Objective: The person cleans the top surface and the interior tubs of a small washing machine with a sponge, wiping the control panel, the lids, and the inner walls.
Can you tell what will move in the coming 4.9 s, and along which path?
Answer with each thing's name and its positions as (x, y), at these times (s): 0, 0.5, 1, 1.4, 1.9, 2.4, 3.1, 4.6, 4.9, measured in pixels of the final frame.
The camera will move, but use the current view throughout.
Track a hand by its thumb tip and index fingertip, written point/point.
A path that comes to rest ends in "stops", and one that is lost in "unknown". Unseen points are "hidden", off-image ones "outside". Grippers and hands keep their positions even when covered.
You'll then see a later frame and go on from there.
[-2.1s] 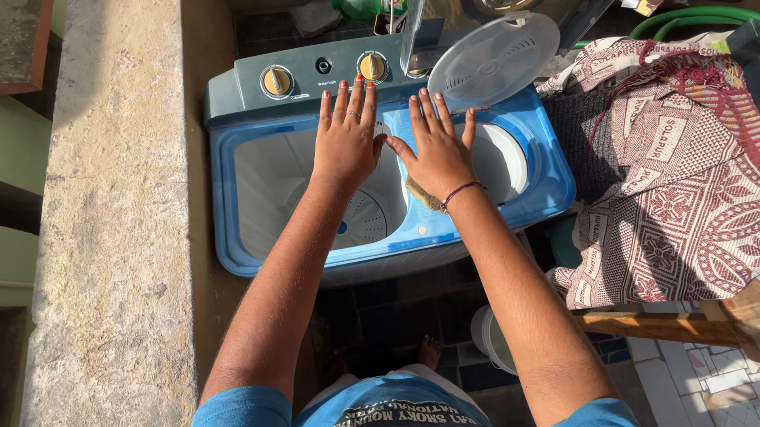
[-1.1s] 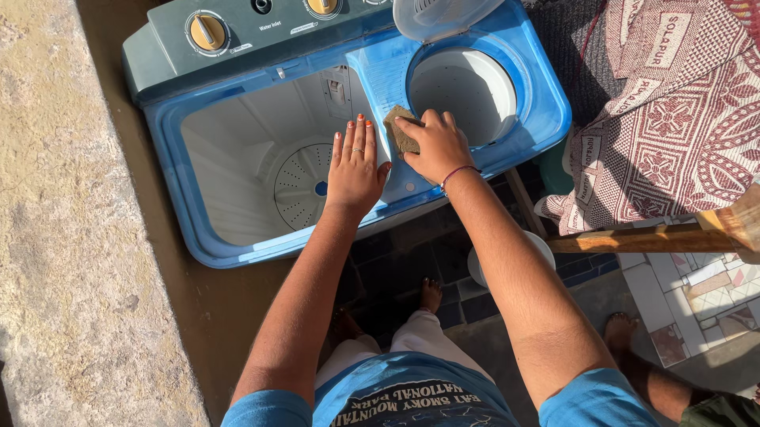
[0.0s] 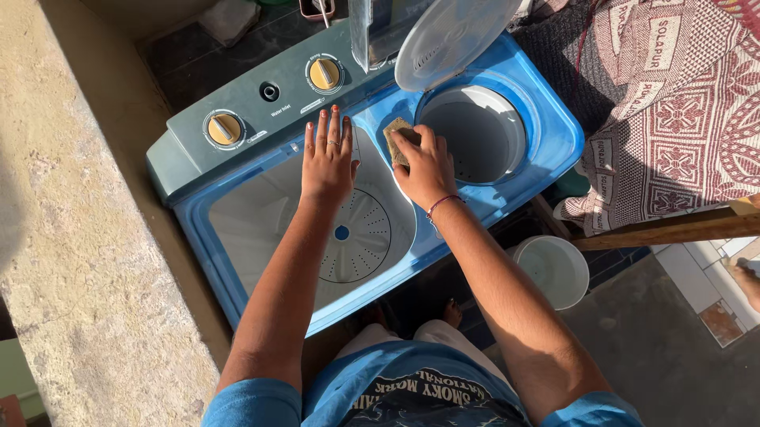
yellow-brown sponge: (399, 139) (388, 120) (386, 104) (390, 99) (375, 118) (400, 114) (390, 121) (388, 97) (379, 127)
left hand: (356, 163)/(344, 118) (370, 155)/(368, 123) (359, 145)/(355, 118) (363, 139)/(358, 119) (363, 140)/(356, 118) (363, 140)/(359, 119) (363, 146)/(360, 119) stops
right hand: (398, 168)/(393, 133) (392, 150)/(377, 126) (387, 134)/(375, 112) (392, 123)/(381, 107) (388, 143)/(370, 132) (409, 135)/(397, 117) (401, 141)/(387, 127) (394, 124)/(381, 103) (398, 150)/(382, 141)

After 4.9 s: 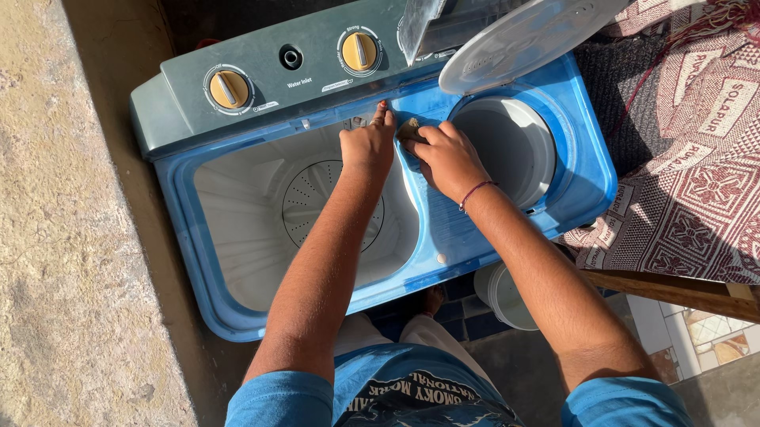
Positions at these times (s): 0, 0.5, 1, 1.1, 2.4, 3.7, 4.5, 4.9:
yellow-brown sponge: (408, 132) (416, 136) (422, 113) (416, 133) (411, 104) (424, 127) (436, 131) (432, 117)
left hand: (379, 140)/(385, 108) (385, 163)/(382, 108) (393, 166)/(382, 110) (388, 164)/(380, 110) (421, 193)/(394, 127) (432, 221)/(396, 130) (439, 213)/(380, 134) (437, 216)/(393, 125)
right hand: (424, 159)/(408, 146) (422, 146)/(411, 139) (435, 133)/(420, 118) (433, 149)/(421, 145) (417, 127)/(407, 107) (432, 148)/(418, 137) (450, 148)/(440, 137) (435, 135)/(426, 123)

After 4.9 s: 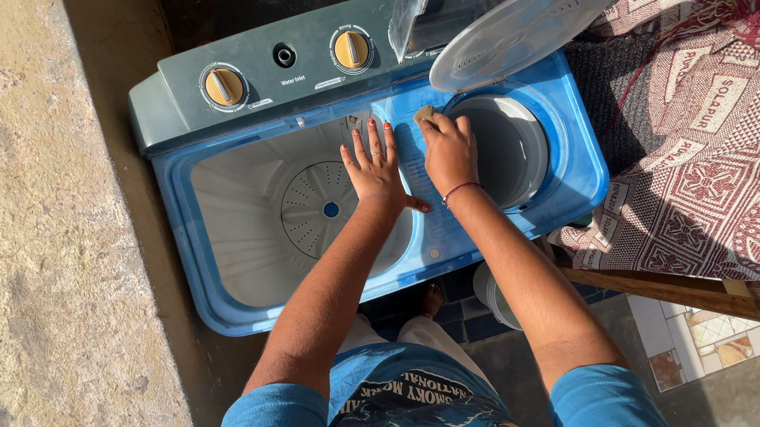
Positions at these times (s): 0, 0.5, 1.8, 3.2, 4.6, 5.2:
yellow-brown sponge: (425, 117) (419, 95) (392, 97) (429, 105) (408, 155) (395, 147)
left hand: (430, 217)/(385, 125) (428, 220)/(384, 128) (424, 216)/(373, 127) (405, 206)/(392, 123) (407, 201)/(391, 119) (419, 213)/(382, 120)
right hand: (428, 135)/(419, 124) (423, 119)/(419, 96) (398, 115)/(392, 98) (439, 118)/(436, 96) (426, 161)/(410, 152) (407, 145)/(395, 138)

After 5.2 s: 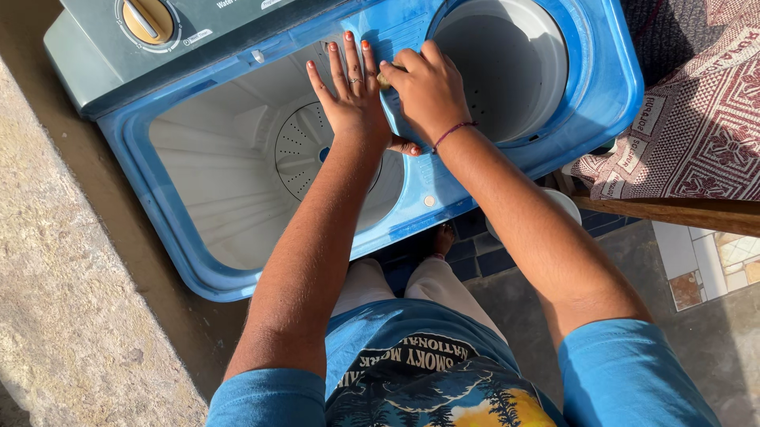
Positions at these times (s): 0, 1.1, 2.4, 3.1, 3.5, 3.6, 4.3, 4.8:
yellow-brown sponge: (384, 79) (282, 44) (235, 37) outside outside outside outside outside
left hand: (417, 158)/(366, 46) (311, 136)/(244, 70) (285, 107)/(270, 71) (248, 29)/outside (246, 35)/outside (244, 37)/outside (239, 49)/outside outside
right hand: (398, 75)/(382, 68) (296, 64)/(278, 51) (256, 69)/(235, 50) (261, 3)/outside outside outside (253, 5)/outside outside

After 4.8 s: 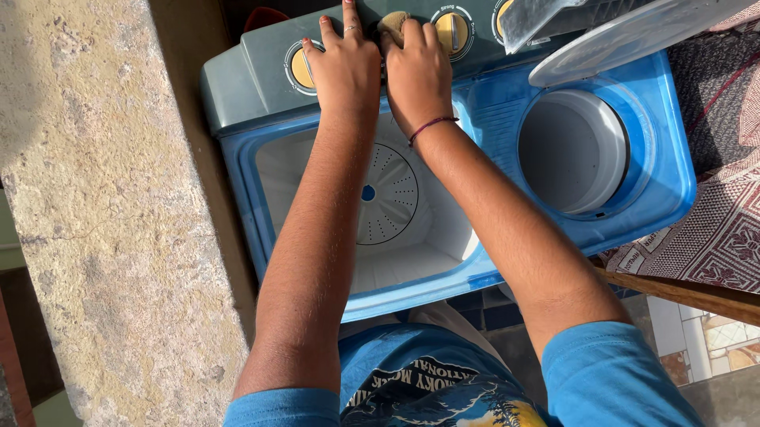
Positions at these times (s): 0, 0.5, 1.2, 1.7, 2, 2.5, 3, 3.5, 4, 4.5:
yellow-brown sponge: (393, 26) (381, 18) (364, 5) (351, 35) (343, 53) (317, 40) (308, 18) (299, 26) (338, 6) (366, 93)
left hand: (361, 52)/(358, 43) (350, 59)/(352, 53) (364, 62)/(350, 20) (351, 85)/(302, 13) (341, 102)/(277, 35) (338, 94)/(293, 41) (355, 92)/(288, 40) (350, 92)/(284, 41) (356, 99)/(284, 44) (356, 143)/(289, 46)
right hand: (392, 51)/(384, 36) (428, 9)/(429, 15) (372, 27)/(368, 23) unknown

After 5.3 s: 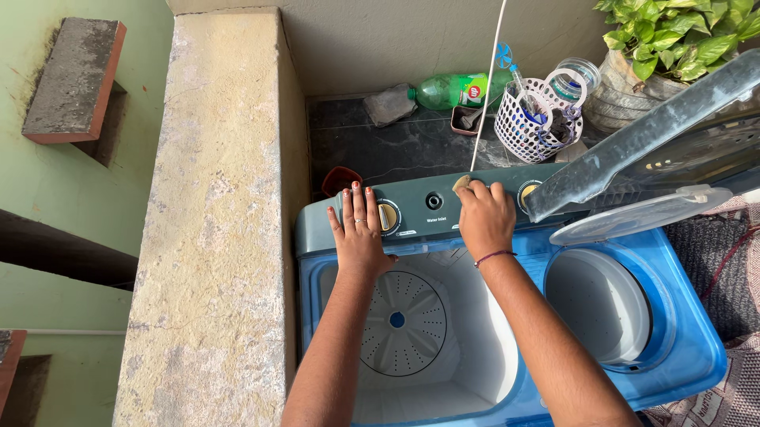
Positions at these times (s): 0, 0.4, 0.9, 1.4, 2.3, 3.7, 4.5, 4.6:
yellow-brown sponge: (463, 184) (408, 182) (364, 185) (351, 223) (406, 197) (536, 233) (513, 252) (518, 264)
left hand: (395, 264)/(367, 190) (393, 264)/(365, 191) (360, 269)/(337, 210) (329, 253)/(312, 213) (369, 238)/(355, 202) (497, 265)/(508, 235) (482, 278)/(492, 252) (484, 278)/(496, 252)
right hand: (462, 202)/(455, 190) (414, 196)/(404, 189) (372, 199)/(362, 183) (360, 239)/(349, 225) (413, 208)/(401, 199) (537, 256)/(534, 236) (519, 264)/(513, 253) (526, 273)/(520, 265)

